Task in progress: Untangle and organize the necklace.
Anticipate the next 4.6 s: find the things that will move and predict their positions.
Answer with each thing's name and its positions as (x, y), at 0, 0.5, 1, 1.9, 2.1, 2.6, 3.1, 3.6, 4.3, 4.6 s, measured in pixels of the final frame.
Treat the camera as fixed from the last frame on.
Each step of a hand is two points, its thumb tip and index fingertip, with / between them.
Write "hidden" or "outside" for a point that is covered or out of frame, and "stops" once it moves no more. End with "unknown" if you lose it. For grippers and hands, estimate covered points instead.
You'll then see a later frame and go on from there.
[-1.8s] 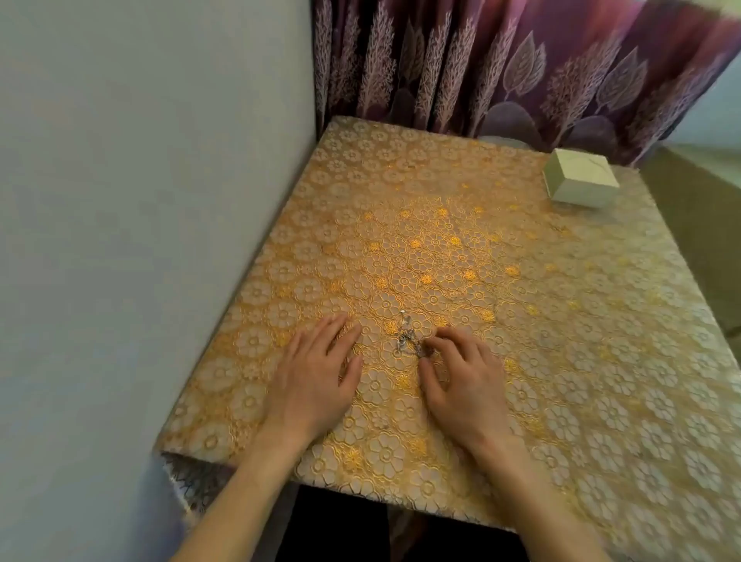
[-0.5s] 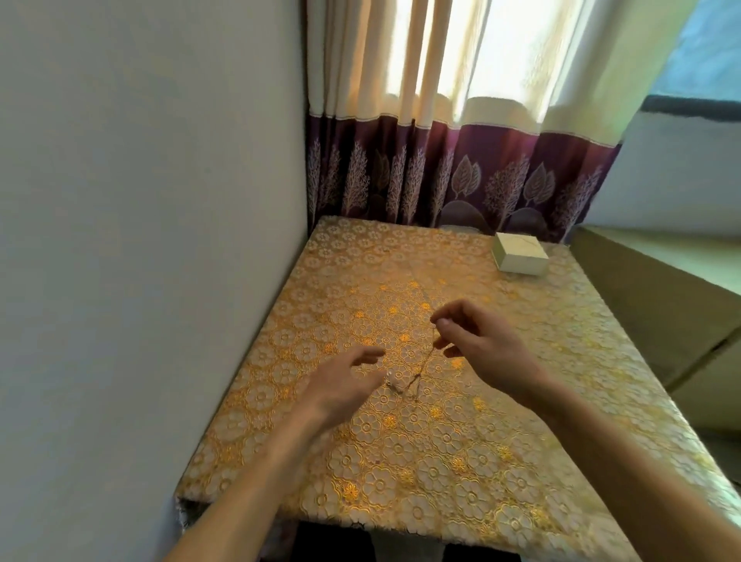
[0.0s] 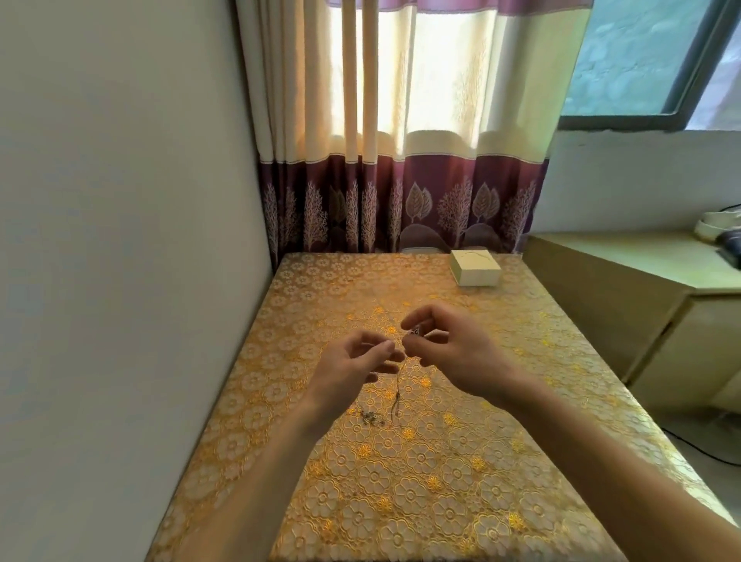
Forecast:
thin silver necklace: (376, 415) (369, 410) (383, 424) (363, 413) (365, 415) (328, 409) stops
short silver chain with charm: (397, 394) (393, 362) (400, 359) (371, 399) (375, 410) (366, 411) (375, 421) (419, 426) (451, 411) (486, 432)
left hand: (391, 343)/(392, 347) (379, 356)/(365, 377) (386, 367)/(390, 383) (312, 381)/(314, 381) (324, 386)/(326, 387) (325, 419)/(309, 399) (320, 432)/(295, 402) (395, 416)/(384, 378) (436, 435)/(445, 459) (440, 415)/(445, 431)
right hand: (403, 337)/(403, 326) (410, 353)/(403, 346) (402, 364)/(396, 360) (367, 366)/(366, 365) (370, 372)/(368, 370) (363, 409)/(361, 399) (377, 415)/(380, 415) (428, 407)/(427, 399) (473, 398)/(473, 386) (539, 429)/(540, 421)

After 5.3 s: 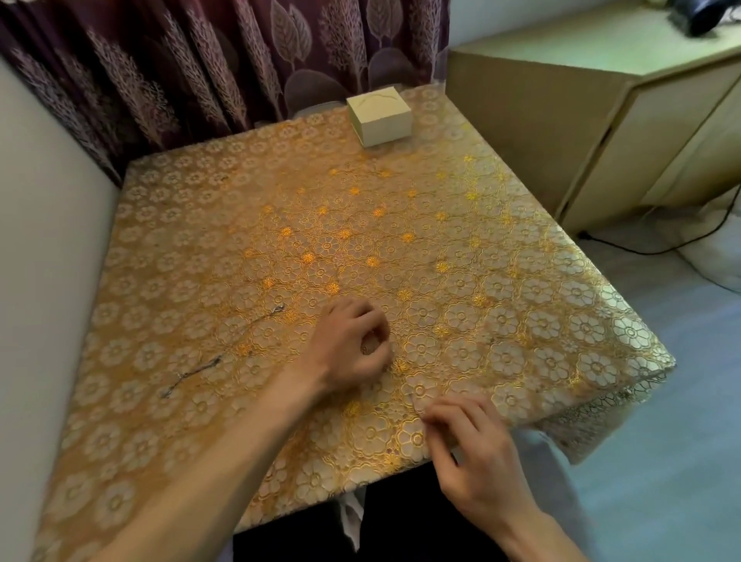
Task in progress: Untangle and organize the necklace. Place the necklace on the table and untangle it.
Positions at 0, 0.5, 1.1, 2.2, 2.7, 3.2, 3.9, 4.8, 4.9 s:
thin silver necklace: (217, 360) (217, 360) (214, 361) (289, 450) (297, 493) (306, 502) (306, 521) outside outside
short silver chain with charm: (408, 388) (401, 345) stops
left hand: (390, 343)/(383, 339) (262, 392)/(257, 366) (163, 399)/(164, 377) (271, 534)/(263, 520) outside (272, 538)/(279, 536) (292, 546)/(300, 553) outside outside
right hand: (426, 426)/(425, 415) (377, 425)/(372, 410) (207, 361)/(207, 348) (306, 477)/(307, 477) (292, 529)/(291, 538) (302, 544)/(298, 549) (301, 540)/(297, 545) outside outside

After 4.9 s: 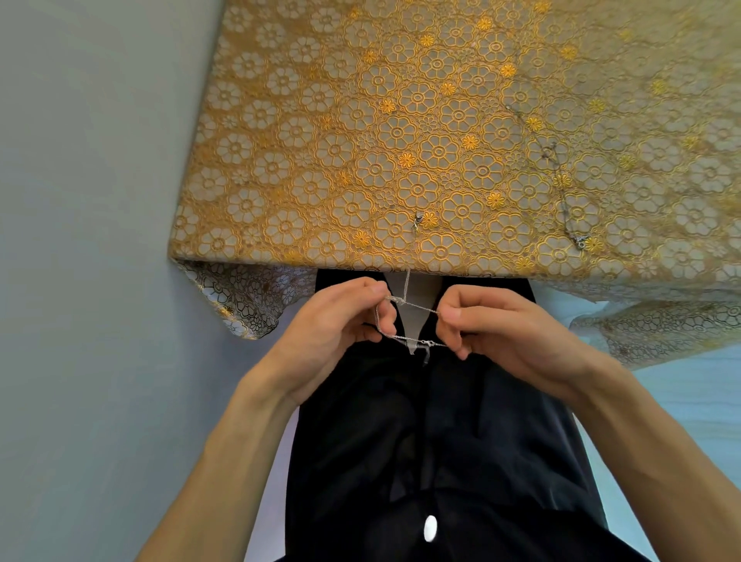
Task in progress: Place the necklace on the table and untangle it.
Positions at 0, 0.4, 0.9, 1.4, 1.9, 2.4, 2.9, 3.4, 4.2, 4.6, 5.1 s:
thin silver necklace: (403, 302) (402, 281) (407, 276) (405, 279) (406, 281) (396, 295) (390, 228) (414, 206) (439, 207) (426, 204) (405, 193)
left hand: (383, 288)/(388, 317) (384, 271)/(395, 289) (387, 263)/(396, 284) (386, 261)/(392, 282) (378, 262)/(383, 289) (385, 270)/(379, 298) (364, 198)/(357, 242) (365, 175)/(354, 225) (328, 228)/(336, 260) (303, 228)/(303, 275) (276, 202)/(282, 246)
right hand: (446, 317)/(455, 332) (420, 306)/(424, 314) (449, 283)/(442, 285) (458, 277)/(444, 277) (453, 282)/(446, 298) (409, 307)/(397, 267) (426, 230)/(422, 247) (462, 204)/(453, 228) (489, 180)/(475, 210) (478, 166)/(464, 201) (441, 156)/(431, 185)

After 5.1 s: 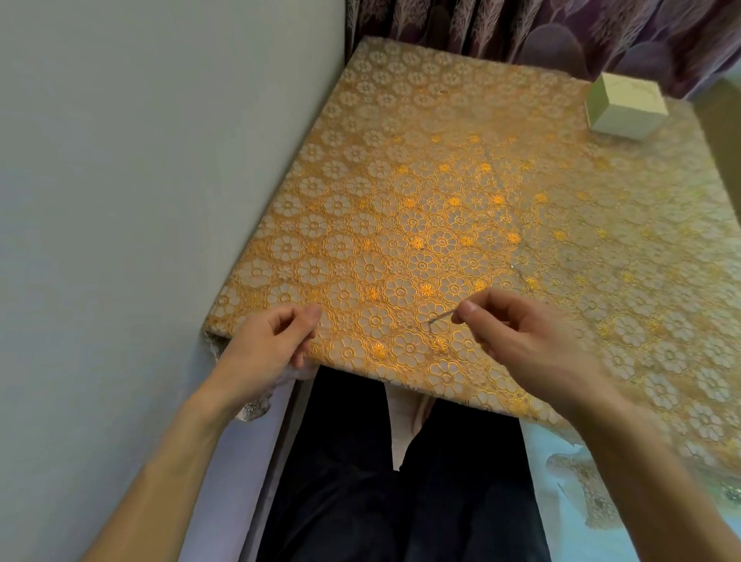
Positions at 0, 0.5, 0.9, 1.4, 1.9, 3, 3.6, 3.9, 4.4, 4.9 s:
thin silver necklace: (430, 323) (397, 301) (407, 313) (418, 317) (427, 319) (440, 319) (433, 321) (433, 323) (430, 329) (424, 340)
left hand: (320, 305)/(312, 341) (311, 266)/(294, 280) (359, 289)/(348, 281) (408, 314)/(407, 298) (417, 312)/(414, 306) (433, 317)/(432, 315) (431, 318)/(430, 318) (431, 318)/(430, 319) (428, 324)/(423, 321) (423, 334)/(418, 334)
right hand: (464, 303)/(453, 323) (429, 303)/(430, 308) (443, 318)/(445, 315) (456, 324)/(455, 319) (464, 319)/(463, 319) (460, 319)/(461, 308) (444, 317)/(444, 319) (442, 320)/(443, 323) (439, 324)/(441, 326) (433, 332)/(437, 337)

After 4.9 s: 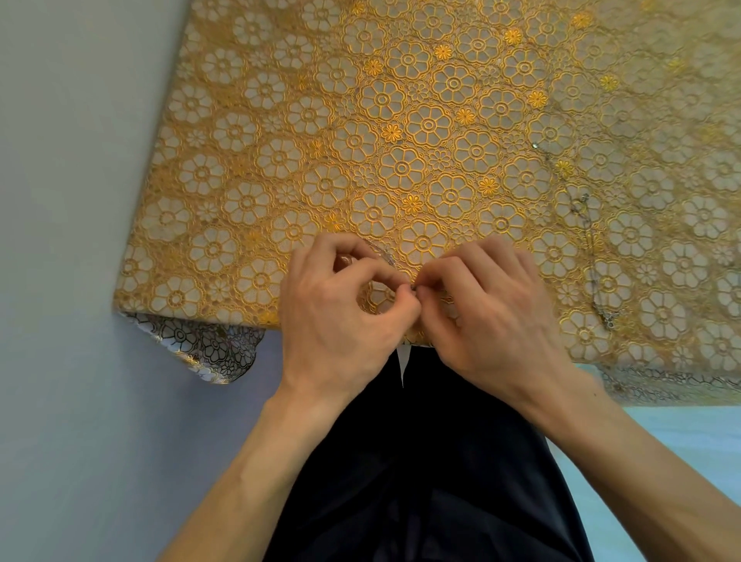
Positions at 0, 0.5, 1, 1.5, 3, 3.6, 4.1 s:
thin silver necklace: (413, 289) (415, 296) (414, 301) (416, 303) (416, 305) (413, 305) (409, 302)
left hand: (410, 283)/(405, 282) (410, 291)/(406, 293) (410, 294)/(404, 294) (410, 296)/(404, 296) stops
right hand: (425, 276)/(432, 279) (421, 294)/(428, 285) (422, 292)/(434, 295) (429, 307)/(438, 293) (431, 301)/(434, 299) (421, 308)/(427, 297) (420, 304)/(424, 303)

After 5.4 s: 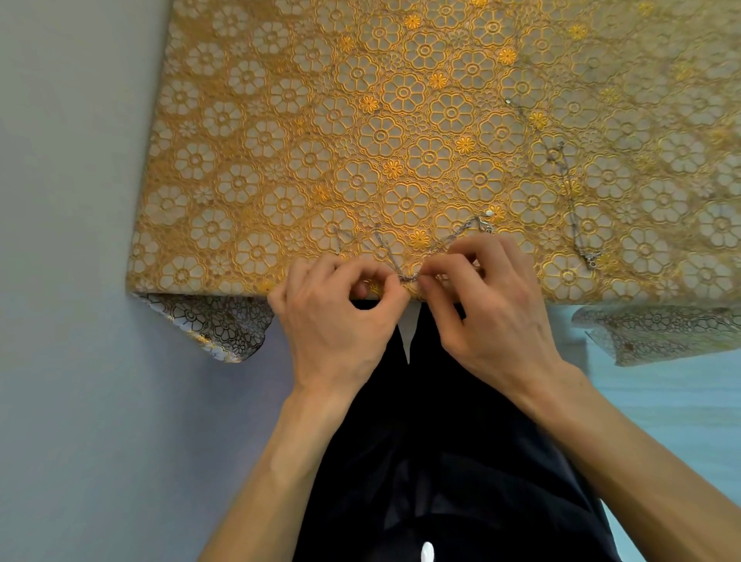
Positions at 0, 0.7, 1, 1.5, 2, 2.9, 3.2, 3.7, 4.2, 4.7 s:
right hand: (429, 273)/(434, 266) (423, 270)/(428, 266) (421, 278)/(429, 270) (421, 270)/(426, 265) (412, 276)/(413, 264) (433, 277)/(439, 256) (418, 272)/(424, 268) (436, 271)/(441, 264) (453, 260)/(457, 263) (450, 244)/(451, 245)

